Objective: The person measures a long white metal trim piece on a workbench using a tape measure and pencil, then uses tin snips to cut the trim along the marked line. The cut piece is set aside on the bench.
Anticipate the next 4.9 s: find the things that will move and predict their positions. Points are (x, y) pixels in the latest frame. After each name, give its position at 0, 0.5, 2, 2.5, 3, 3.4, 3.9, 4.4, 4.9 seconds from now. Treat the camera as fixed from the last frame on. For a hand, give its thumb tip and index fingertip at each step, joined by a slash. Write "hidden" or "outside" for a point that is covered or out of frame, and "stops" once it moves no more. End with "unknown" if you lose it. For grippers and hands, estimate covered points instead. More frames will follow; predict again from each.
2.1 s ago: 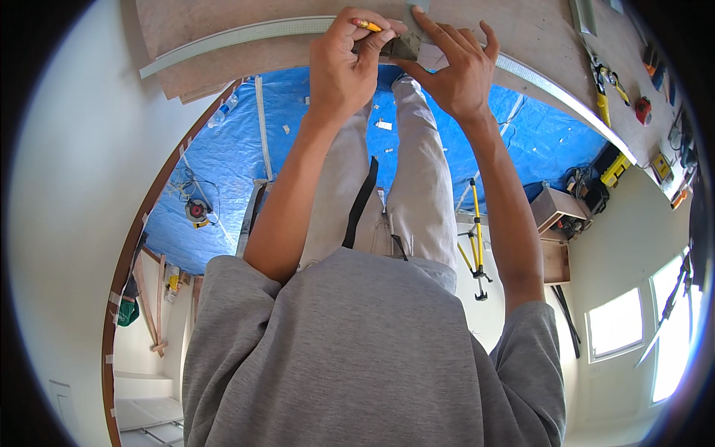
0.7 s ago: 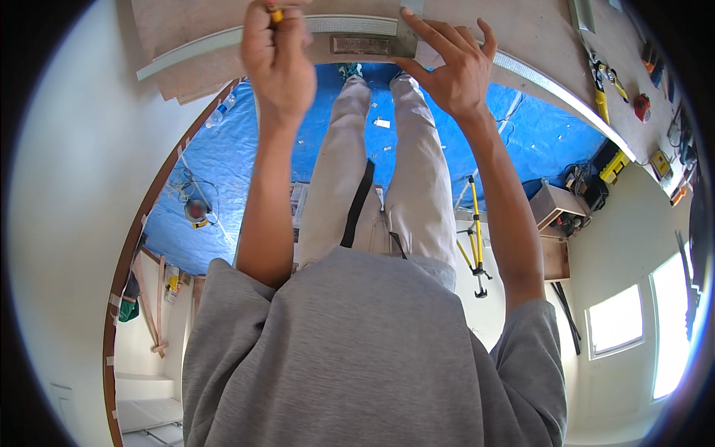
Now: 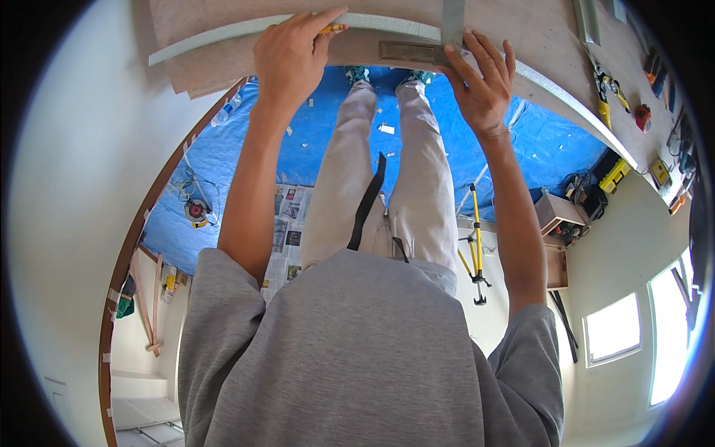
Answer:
long silver-white metal trim channel: (391, 25) (395, 9) (392, 32) (390, 34) (389, 34) (388, 33) (393, 34) (394, 33) (401, 34)
metal try square: (449, 53) (468, 49) (437, 50) (427, 52) stops
short yellow pencil: (334, 28) outside (336, 38) (352, 57) (352, 56) (352, 55) (349, 57) (350, 57) (331, 29)
left hand: (332, 28)/(337, 14) (348, 11)/outside (357, 65)/(361, 23) (362, 69)/(373, 32) (365, 69)/(373, 32) (366, 69)/(371, 31) (363, 69)/(371, 30) (363, 69)/(370, 30) (356, 33)/(357, 11)
right hand: (440, 66)/(444, 47) (455, 65)/(462, 48) (424, 69)/(431, 51) (414, 72)/(426, 45) (420, 74)/(431, 34) (419, 73)/(432, 32) unknown

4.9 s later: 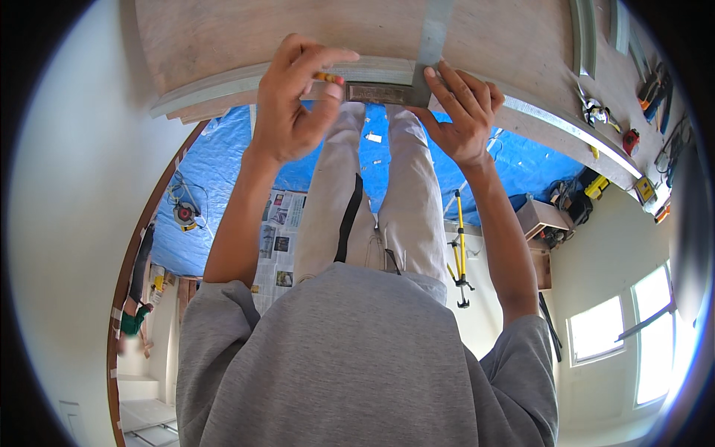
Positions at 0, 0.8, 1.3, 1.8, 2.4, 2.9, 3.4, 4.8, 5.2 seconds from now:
long silver-white metal trim channel: (391, 70) (391, 70) (391, 70) (391, 70) (391, 70) (391, 70) (391, 70) (388, 48) (407, 58)
metal try square: (420, 92) (419, 91) (419, 91) (419, 92) (420, 91) (420, 89) (420, 88) (452, 82) (599, 72)
short yellow pencil: (328, 78) (378, 67) (386, 73) (386, 66) (389, 48) (388, 55) (387, 54) (312, 71) (321, 92)
left hand: (353, 84)/(354, 58) (392, 72)/(384, 63) (397, 77)/(394, 71) (401, 71)/(392, 64) (405, 52)/(392, 51) (404, 60)/(393, 52) (404, 60)/(393, 53) (333, 75)/(319, 59) (329, 93)/(326, 74)

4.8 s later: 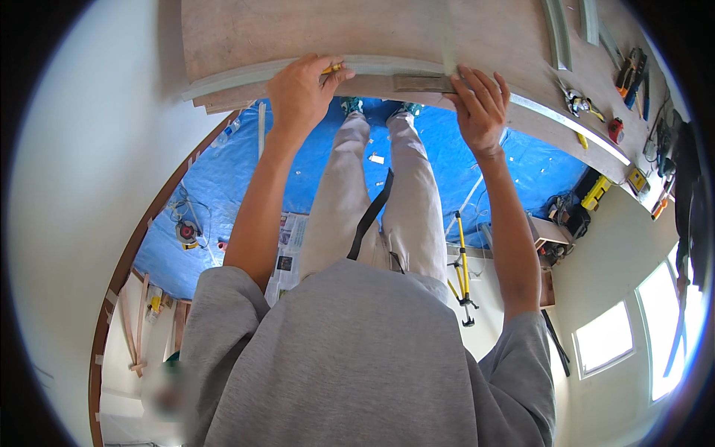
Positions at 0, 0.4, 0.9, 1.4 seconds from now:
long silver-white metal trim channel: (391, 66) (408, 77) (414, 95) (414, 95)
metal try square: (449, 80) (570, 57) (610, 81) (607, 81)
short yellow pencil: (331, 69) (336, 91) (417, 68) (505, 58)
left hand: (349, 73)/(337, 60) (343, 92)/(342, 74) (337, 93)/(323, 83) (515, 66)/(507, 54)
right hand: (447, 93)/(454, 76) (560, 69)/(569, 64) (598, 79)/(605, 83) (597, 96)/(602, 95)

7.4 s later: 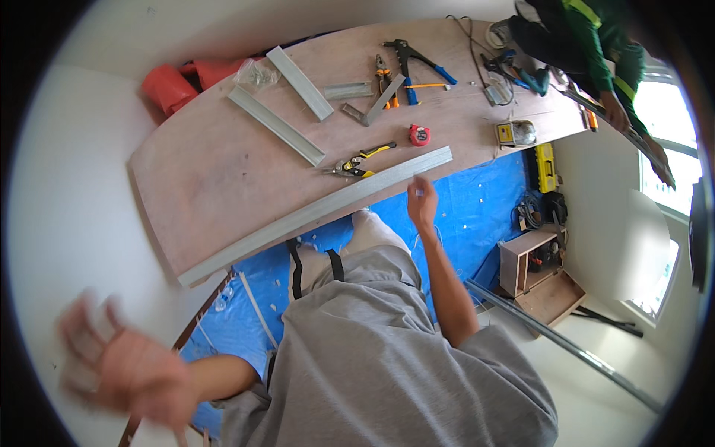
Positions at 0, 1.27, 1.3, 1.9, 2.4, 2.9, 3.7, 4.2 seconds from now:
long silver-white metal trim channel: (326, 206) (326, 206) (326, 206) (326, 206) (326, 206) (326, 206) (304, 223) (308, 222)
yellow and black tin snips: (353, 165) (353, 165) (353, 165) (356, 151) (300, 241) (294, 293) (285, 287) (282, 281)
left hand: (123, 427)/(72, 365) (332, 302)/(311, 294) (332, 300)/(311, 292) (303, 296)/(286, 291) (329, 258)/(307, 226) (289, 318)/(278, 281) (250, 262)/(249, 250) (251, 261)/(249, 251)
right hand: (411, 183)/(416, 177) (381, 149)/(379, 136) (378, 158)/(375, 141) (372, 147)/(371, 139) (325, 261)/(322, 238) (294, 320)/(299, 294) (289, 308)/(296, 292) (288, 300)/(295, 291)

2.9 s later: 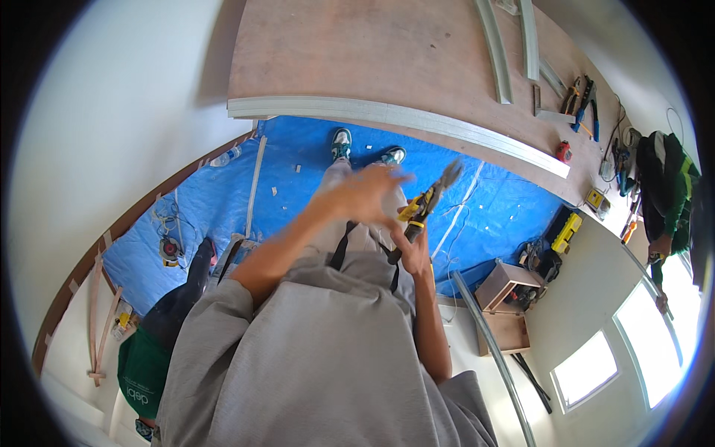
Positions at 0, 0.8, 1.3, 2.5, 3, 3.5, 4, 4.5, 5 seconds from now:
long silver-white metal trim channel: (397, 115) (384, 128) (387, 130) (382, 134) (380, 134) (379, 133) stops
yellow and black tin snips: (425, 205) (378, 186) stops
left hand: (392, 228)/(406, 178) (356, 132)/(363, 119) stops
right hand: (392, 233)/(407, 205) (367, 211)/(378, 197) (370, 202)/(378, 195) stops

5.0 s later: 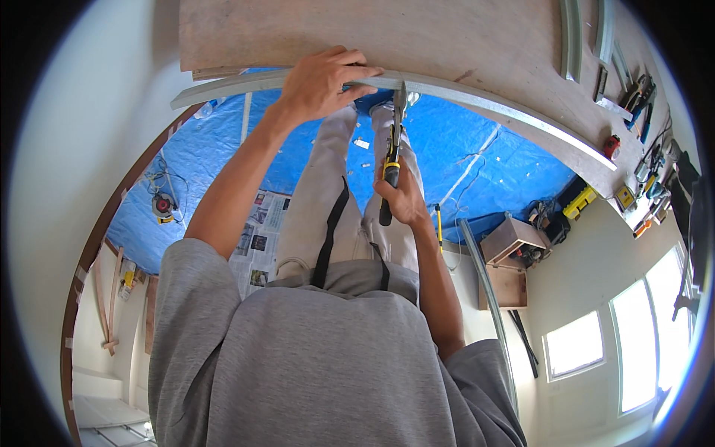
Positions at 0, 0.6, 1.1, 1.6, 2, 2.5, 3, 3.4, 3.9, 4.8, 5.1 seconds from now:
long silver-white metal trim channel: (395, 83) (398, 77) (398, 77) (398, 77) (398, 77) (399, 74) (394, 71) (400, 73) (402, 69) (406, 59) (402, 61)
yellow and black tin snips: (393, 152) (393, 151) (394, 149) (393, 144) (393, 143) (390, 142) (392, 138) (391, 137) (397, 136) (394, 141) (391, 138)
left hand: (367, 90)/(380, 72) (389, 168)/(340, 110) (403, 224)/(391, 155) (395, 216)/(393, 164) (380, 219)/(375, 157) (356, 46)/(330, 56) (353, 39)/(327, 55) (362, 47)/(327, 56) (363, 53)/(329, 58) (343, 50)/(350, 37) (366, 71)/(354, 42)
right hand: (378, 182)/(384, 168) (376, 182)/(383, 165) (377, 180)/(385, 165) (374, 176)/(383, 170) (373, 170)/(379, 165) (371, 167)/(379, 160) (374, 160)/(377, 161) (373, 163)/(377, 166) (378, 163)/(383, 168) (379, 176)/(380, 177) (375, 165)/(375, 169)

